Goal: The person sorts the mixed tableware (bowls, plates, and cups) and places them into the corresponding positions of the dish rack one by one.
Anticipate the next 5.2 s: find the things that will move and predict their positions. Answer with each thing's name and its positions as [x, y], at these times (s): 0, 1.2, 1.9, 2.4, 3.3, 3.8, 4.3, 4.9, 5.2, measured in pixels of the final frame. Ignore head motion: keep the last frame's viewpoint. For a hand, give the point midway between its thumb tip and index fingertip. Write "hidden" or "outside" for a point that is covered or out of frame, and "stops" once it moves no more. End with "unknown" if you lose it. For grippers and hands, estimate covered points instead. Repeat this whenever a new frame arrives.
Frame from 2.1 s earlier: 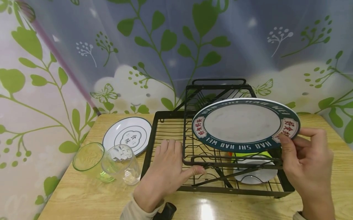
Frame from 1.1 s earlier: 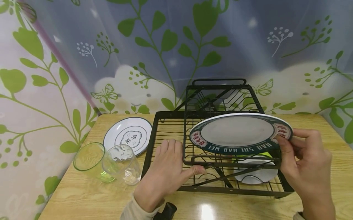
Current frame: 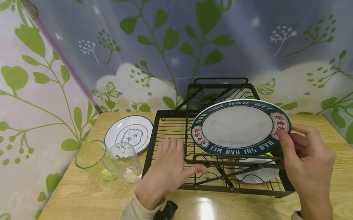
left hand: [192, 157] [192, 157] [192, 157] [192, 157] [171, 168] [127, 181] [130, 180] [130, 174] [132, 170]
right hand: [277, 127] [279, 123] [280, 122] [279, 121] [288, 185] [275, 183] [273, 183] [272, 184] [271, 185]

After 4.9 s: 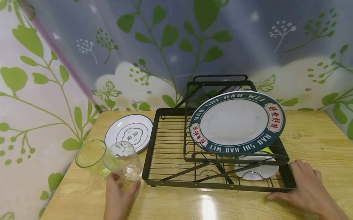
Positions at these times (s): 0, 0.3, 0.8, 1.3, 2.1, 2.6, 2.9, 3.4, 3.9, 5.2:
clear drinking glass: [124, 161] [124, 161] [123, 161] [126, 161] [129, 153] [132, 149] [140, 141] [153, 131] [162, 130] [166, 123]
left hand: [131, 173] [133, 169] [134, 167] [136, 167] [135, 161] [138, 155] [142, 150] [152, 138] [156, 133] [163, 117]

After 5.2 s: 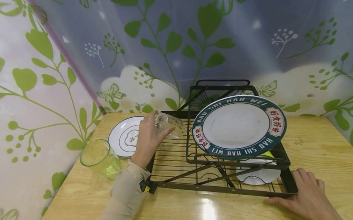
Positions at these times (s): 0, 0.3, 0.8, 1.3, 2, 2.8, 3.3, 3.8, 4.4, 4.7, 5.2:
clear drinking glass: [169, 125] [170, 125] [173, 121] [175, 118] [176, 117] [174, 120] stops
left hand: [166, 119] [166, 117] [172, 112] [176, 110] [178, 106] [166, 122] [155, 155] [105, 151] [109, 156] [114, 159] [115, 161]

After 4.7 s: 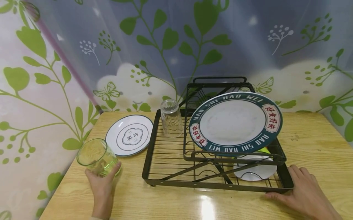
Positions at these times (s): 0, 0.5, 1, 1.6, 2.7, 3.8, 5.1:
green drinking glass: [98, 158] [97, 160] [101, 159] [110, 151] [147, 150] [166, 139] [171, 137]
left hand: [112, 158] [113, 160] [116, 159] [122, 155] [143, 148] [173, 131] [176, 128]

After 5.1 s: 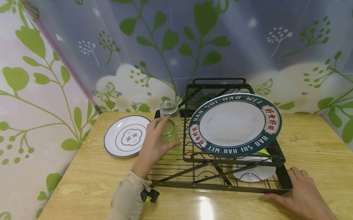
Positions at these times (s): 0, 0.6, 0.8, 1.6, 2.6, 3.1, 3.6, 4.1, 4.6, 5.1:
white plate with flower emblem: [129, 136] [129, 136] [129, 136] [129, 136] [129, 136] [129, 136] [129, 136] [128, 134] [126, 136] [112, 127]
left hand: [175, 129] [173, 127] [172, 126] [171, 126] [133, 131] [131, 149] [136, 149] [131, 147] [131, 148] [121, 142]

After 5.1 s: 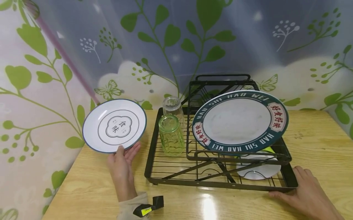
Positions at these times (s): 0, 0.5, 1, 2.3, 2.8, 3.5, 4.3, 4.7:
white plate with flower emblem: [115, 126] [115, 110] [117, 98] [233, 121] [262, 135] [267, 143] [248, 132] [246, 132]
left hand: [124, 140] [124, 132] [131, 130] [181, 135] [195, 138] [199, 139] [194, 135] [195, 136]

